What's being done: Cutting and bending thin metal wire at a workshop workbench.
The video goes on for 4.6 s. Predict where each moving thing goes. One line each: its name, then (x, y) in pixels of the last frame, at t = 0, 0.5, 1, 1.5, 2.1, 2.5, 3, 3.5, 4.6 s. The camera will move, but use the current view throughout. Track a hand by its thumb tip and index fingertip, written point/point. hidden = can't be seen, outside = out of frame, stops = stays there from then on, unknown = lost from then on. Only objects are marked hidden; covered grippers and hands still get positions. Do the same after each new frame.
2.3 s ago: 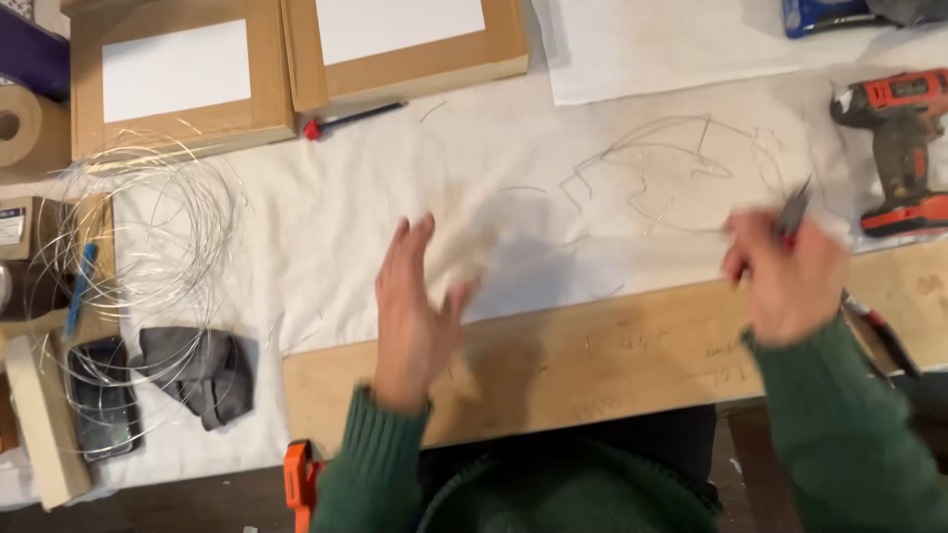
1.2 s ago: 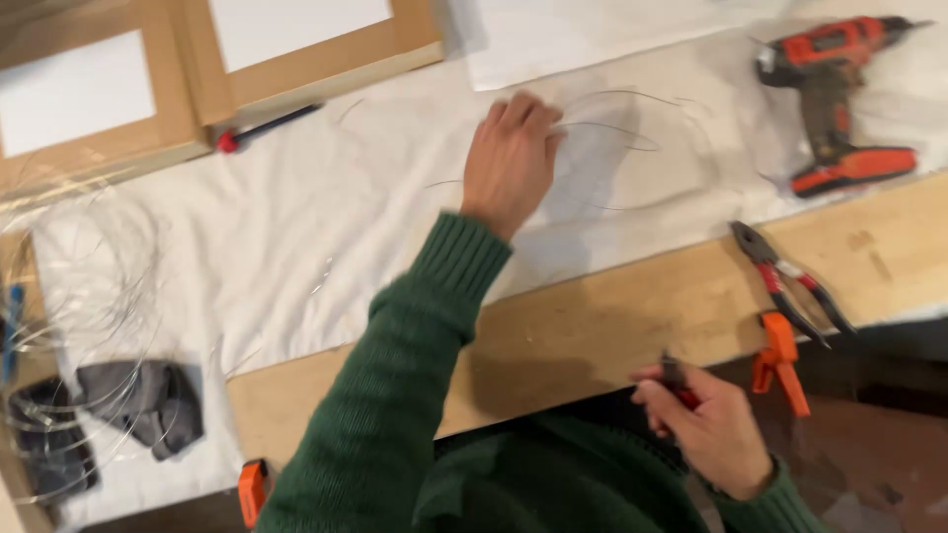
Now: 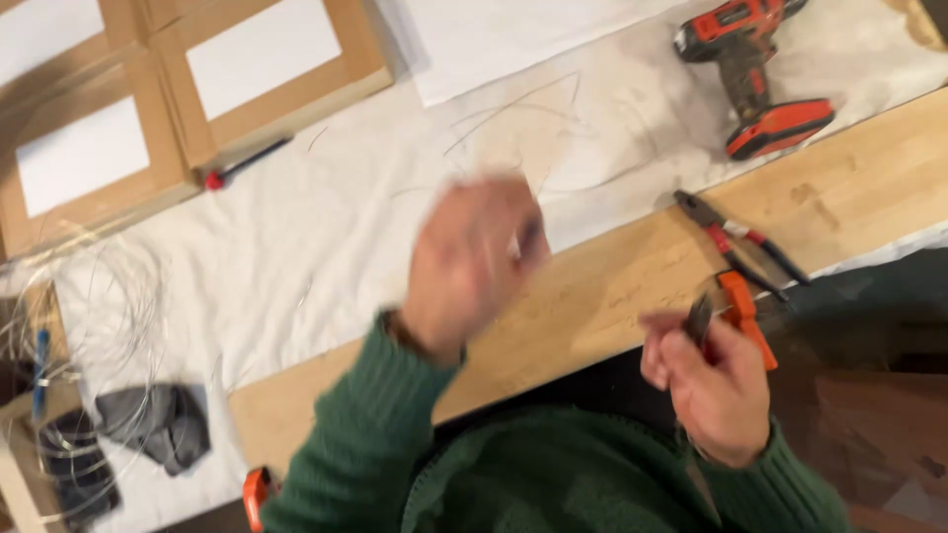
small red-handled pliers: (698, 323) (589, 315) (582, 337) (526, 408) (521, 402) (553, 371) (529, 402) (522, 401) (509, 360)
long bent piece of thin wire: hidden (465, 397) (376, 425) (392, 405) (407, 401) (432, 367) (417, 407) (389, 375) (425, 323)
left hand: (530, 230)/(530, 216) (429, 398)/(431, 385) (450, 410)/(446, 407) (456, 422)/(445, 417) (452, 415)/(441, 406) (347, 376)/(346, 378) (431, 451)/(437, 403) (429, 439)/(437, 394) (432, 405)/(425, 401)
right hand: (668, 345)/(642, 331) (560, 332)/(555, 332) (583, 357)/(556, 351) (505, 423)/(493, 399) (501, 421)/(496, 397) (529, 384)/(527, 379) (513, 406)/(508, 388) (514, 413)/(511, 393) (498, 356)/(507, 348)

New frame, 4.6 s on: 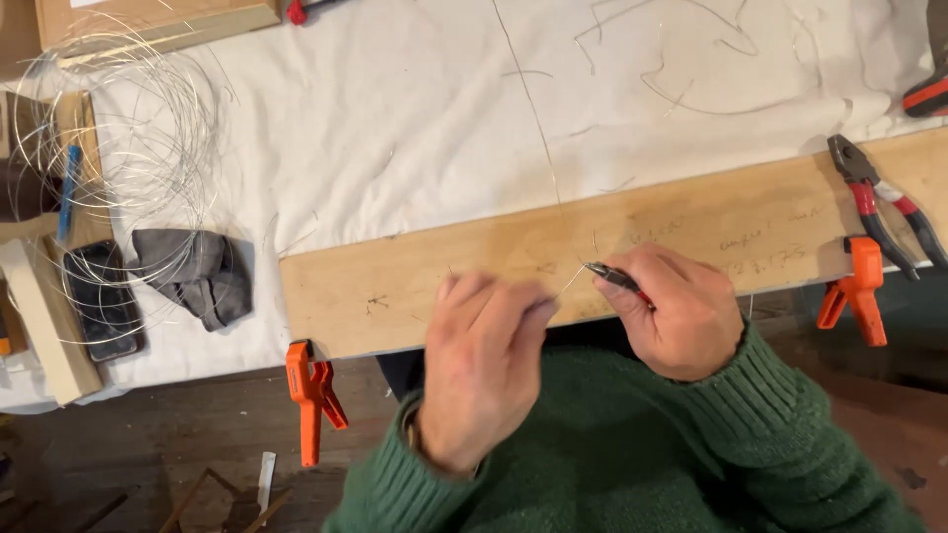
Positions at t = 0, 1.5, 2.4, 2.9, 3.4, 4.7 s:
small red-handled pliers: (619, 280) (635, 314) (621, 325) (614, 327) (615, 315) (605, 317)
long bent piece of thin wire: (563, 215) (531, 249) (535, 295) (555, 307) (497, 279) (533, 307)
left hand: (544, 308)/(543, 302) (608, 313)/(598, 306) (570, 340)/(571, 316) (565, 325)/(559, 302) (566, 318)/(564, 298) (553, 326)/(558, 323)
right hand: (609, 273)/(619, 266) (620, 322)/(601, 321) (620, 326)/(608, 335) (635, 325)/(601, 360) (601, 326)/(617, 323) (598, 321)/(604, 333)

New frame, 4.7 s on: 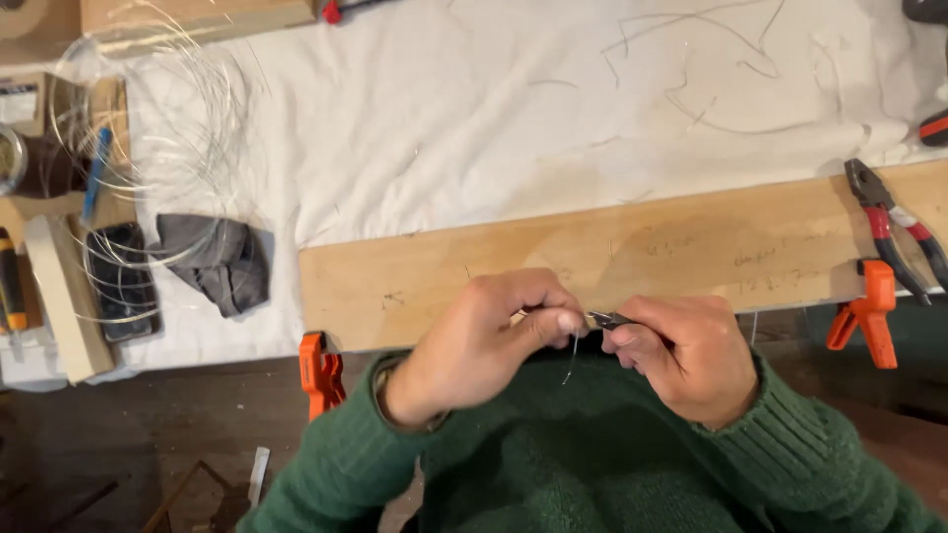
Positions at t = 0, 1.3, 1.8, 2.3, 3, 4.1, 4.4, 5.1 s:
long bent piece of thin wire: (548, 308) (555, 303) (564, 306) (556, 308) (565, 294) (534, 303) (534, 308) (525, 300)
left hand: (568, 326)/(573, 324) (562, 329)/(568, 290) (576, 313)/(566, 290) (565, 314)/(569, 312) (573, 294)/(558, 289) (582, 326)/(599, 278) (592, 336)/(609, 293) (590, 344)/(606, 305)
right hand: (611, 325)/(616, 338) (634, 322)/(621, 348) (649, 323)/(618, 362) (614, 322)/(614, 341) (633, 310)/(613, 345) (608, 350)/(597, 326) (598, 352)/(592, 327) (616, 333)/(615, 308)

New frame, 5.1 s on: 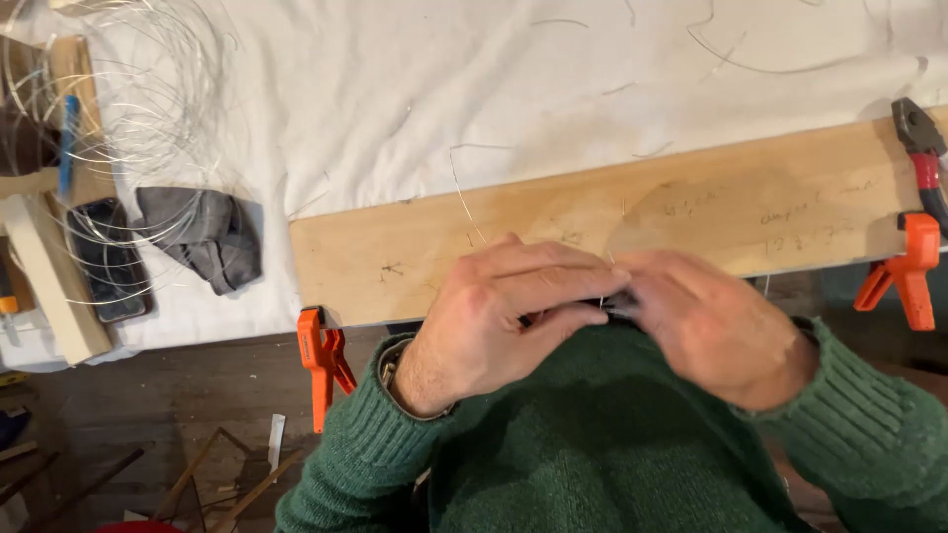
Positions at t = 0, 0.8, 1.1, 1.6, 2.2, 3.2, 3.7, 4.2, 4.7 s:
small red-handled pliers: (625, 306) (629, 281) (789, 272) (643, 291) (710, 248) (805, 404) (729, 207) stops
long bent piece of thin wire: (526, 274) (555, 305) (522, 288) (565, 299) (285, 292) (199, 356) (234, 360) (262, 346) (268, 342)
left hand: (599, 323)/(617, 281) (587, 335)/(604, 324) (555, 302)/(554, 286) (610, 312)/(605, 293) (256, 296)/(306, 297) (170, 364)/(216, 370) (215, 373)/(236, 363) (239, 358)/(264, 356) (243, 349)/(269, 350)
right hand: (627, 306)/(627, 280) (626, 301)/(609, 310) (750, 303)/(742, 295) (643, 322)/(632, 336) (672, 269)/(706, 266) (817, 411)/(828, 406) (726, 170)/(727, 151) (687, 165)/(682, 158) (634, 106)/(639, 98)

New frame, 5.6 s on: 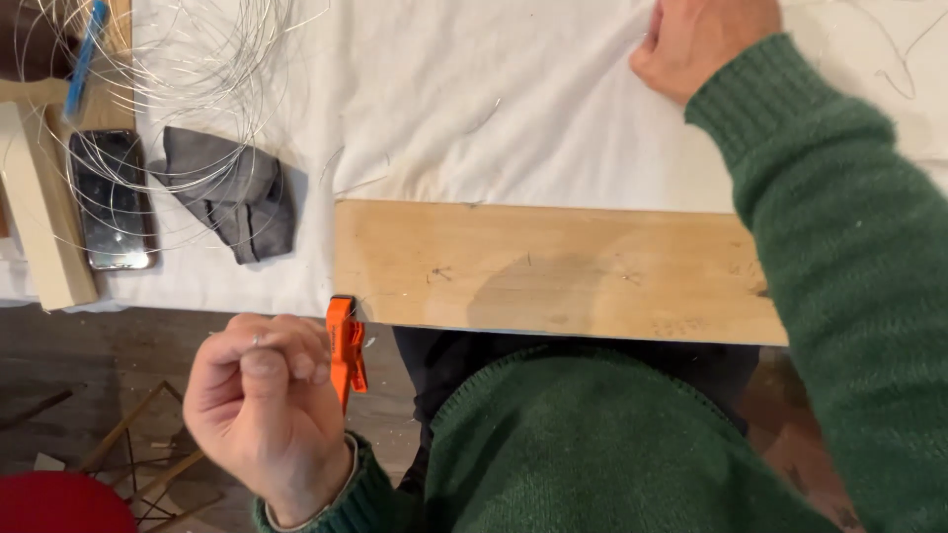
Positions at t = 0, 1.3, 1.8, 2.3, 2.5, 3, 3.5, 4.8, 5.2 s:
small red-handled pliers: (832, 294) (832, 294) (832, 294) (832, 294) (832, 294) (832, 294) (832, 294) (698, 343) (751, 368)
long bent piece of thin wire: (277, 341) (144, 402) (162, 393) (499, 303) (554, 285) (647, 336) (624, 309) (611, 323) (659, 348)
left hand: (258, 353)/(279, 356) (91, 417)/(128, 406) (113, 408)/(141, 397) (510, 301)/(511, 291) (592, 294)/(585, 279) (644, 356)/(685, 346) (554, 304)/(525, 259) (668, 347)/(686, 341) (670, 360)/(676, 346)
right hand: (647, 41)/(668, 41) (520, 185)/(539, 175) (546, 270)/(557, 260) (740, 304)/(759, 241) (773, 295)/(782, 272) (731, 300)/(697, 295) (694, 342)/(696, 340) (680, 338)/(654, 343) (687, 359)/(677, 324)

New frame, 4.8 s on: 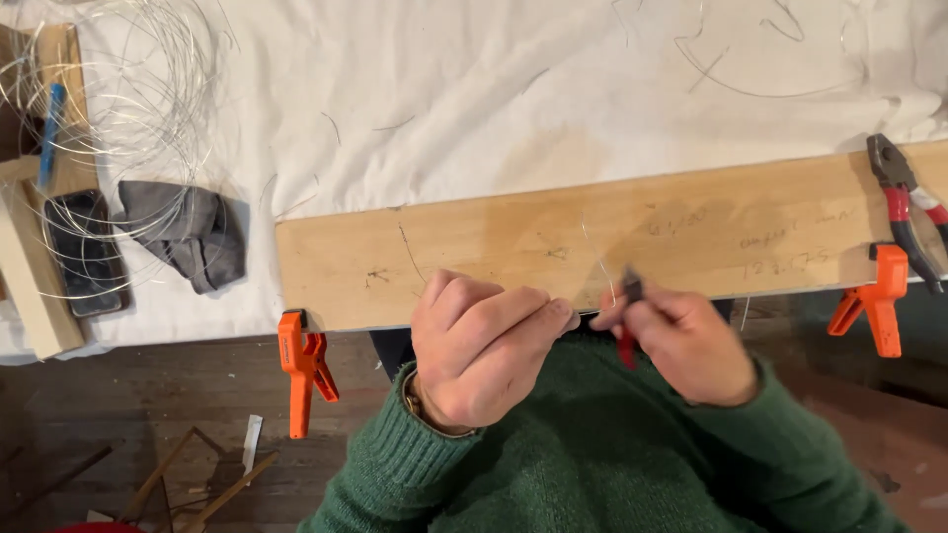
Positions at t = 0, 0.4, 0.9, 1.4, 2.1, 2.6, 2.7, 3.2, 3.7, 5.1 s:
small red-handled pliers: (630, 314) (630, 320) (630, 331) (710, 294) (681, 335) (679, 325) (679, 327) (646, 285) (648, 302) (628, 310)
long bent piece of thin wire: (541, 308) (566, 319) (566, 328) (582, 282) (600, 296) (592, 297) (591, 302) (592, 302) (570, 310) (578, 293)
left hand: (566, 316)/(560, 304) (569, 327)/(554, 311) (567, 331)/(555, 314) (437, 279)/(450, 281) (613, 348)/(646, 305) (595, 322)/(571, 287) (570, 322)/(546, 291) (577, 346)/(567, 351) (569, 331)/(583, 300) (580, 313)/(595, 267)
right hand: (629, 315)/(606, 324) (607, 328)/(590, 296) (595, 344)/(599, 327) (680, 299)/(672, 302) (647, 331)/(660, 319) (646, 315)/(665, 315) (644, 319)/(660, 317) (622, 274)/(638, 274) (646, 316)/(628, 331) (631, 325)/(604, 328)

